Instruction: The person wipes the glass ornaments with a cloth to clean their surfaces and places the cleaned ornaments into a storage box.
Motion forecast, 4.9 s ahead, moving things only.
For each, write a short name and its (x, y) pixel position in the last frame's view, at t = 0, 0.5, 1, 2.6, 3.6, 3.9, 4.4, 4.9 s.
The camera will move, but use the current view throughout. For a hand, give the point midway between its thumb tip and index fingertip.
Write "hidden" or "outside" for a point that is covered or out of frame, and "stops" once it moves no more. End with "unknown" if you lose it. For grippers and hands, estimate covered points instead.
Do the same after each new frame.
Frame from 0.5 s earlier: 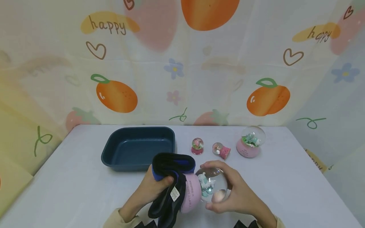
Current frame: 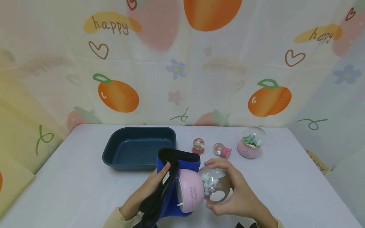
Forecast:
blue and black cleaning cloth: (172, 184) (172, 182) (173, 179) (173, 184) (173, 183) (174, 184) (177, 185) (179, 189)
large snow globe with pink base and white figure: (203, 187) (208, 178) (209, 172) (205, 183) (203, 188) (203, 181) (206, 183) (205, 186)
right hand: (205, 184) (210, 178) (206, 173) (199, 183) (197, 186) (200, 181) (200, 183) (198, 184)

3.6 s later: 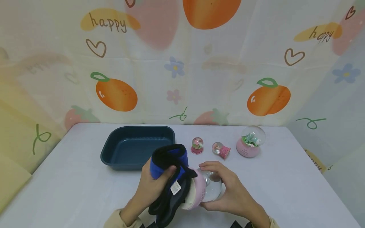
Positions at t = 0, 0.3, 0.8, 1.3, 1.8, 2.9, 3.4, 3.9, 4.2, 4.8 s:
blue and black cleaning cloth: (172, 182) (173, 183) (176, 185) (178, 189) (172, 182) (176, 197) (175, 197) (172, 195) (171, 195) (172, 199)
large snow globe with pink base and white figure: (202, 188) (202, 181) (205, 183) (204, 186) (204, 186) (198, 150) (174, 143) (155, 137) (146, 137) (125, 141)
right hand: (196, 185) (199, 181) (199, 182) (197, 184) (198, 183) (198, 151) (175, 142) (159, 134) (149, 133) (125, 138)

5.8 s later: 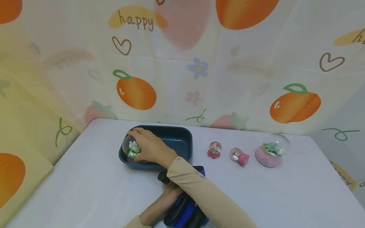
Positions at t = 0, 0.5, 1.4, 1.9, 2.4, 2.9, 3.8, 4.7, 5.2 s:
blue and black cleaning cloth: (187, 205) (188, 204) (190, 198) (190, 198) (190, 197) (191, 197) (190, 197) (188, 192) (179, 180)
small snow globe with bright pink base: (214, 150) (214, 150) (214, 150) (214, 150) (214, 150) (214, 150) (217, 157) (215, 156) (211, 164)
right hand: (128, 145) (138, 145) (177, 144) (200, 148) (212, 153) (213, 151) (212, 157) (209, 154) (206, 163)

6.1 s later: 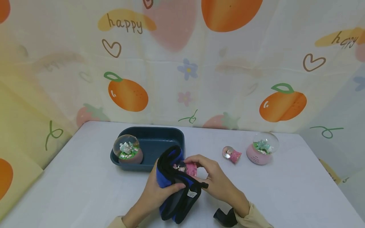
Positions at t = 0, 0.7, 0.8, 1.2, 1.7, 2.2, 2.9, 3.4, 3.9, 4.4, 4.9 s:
blue and black cleaning cloth: (177, 184) (173, 184) (173, 184) (175, 183) (169, 187) (173, 185) stops
left hand: (176, 168) (170, 170) (170, 169) (174, 169) (166, 167) (173, 170) (169, 169) (173, 169) stops
right hand: (182, 169) (186, 166) (187, 166) (186, 169) (186, 170) (187, 166) (187, 166) (185, 172) (186, 173) (186, 172) (186, 176)

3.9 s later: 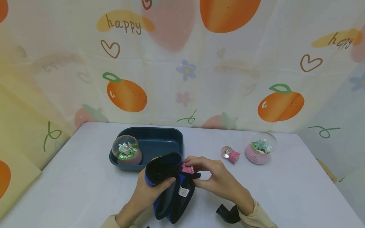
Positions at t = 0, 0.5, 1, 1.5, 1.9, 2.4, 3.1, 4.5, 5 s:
left hand: (169, 168) (173, 170) (172, 170) (173, 172) (170, 170) (176, 174) (173, 173) stops

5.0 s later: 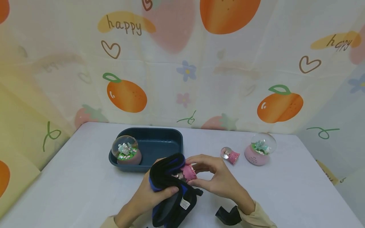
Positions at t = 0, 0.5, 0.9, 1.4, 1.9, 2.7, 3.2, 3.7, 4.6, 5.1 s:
small snow globe with bright pink base: (185, 174) (189, 168) (187, 170) (185, 174) (187, 168) (188, 171) (188, 176) (187, 173) (189, 169) (191, 165)
right hand: (184, 172) (187, 168) (186, 167) (183, 174) (185, 171) (186, 166) (186, 169) (186, 166) (188, 167) (189, 164)

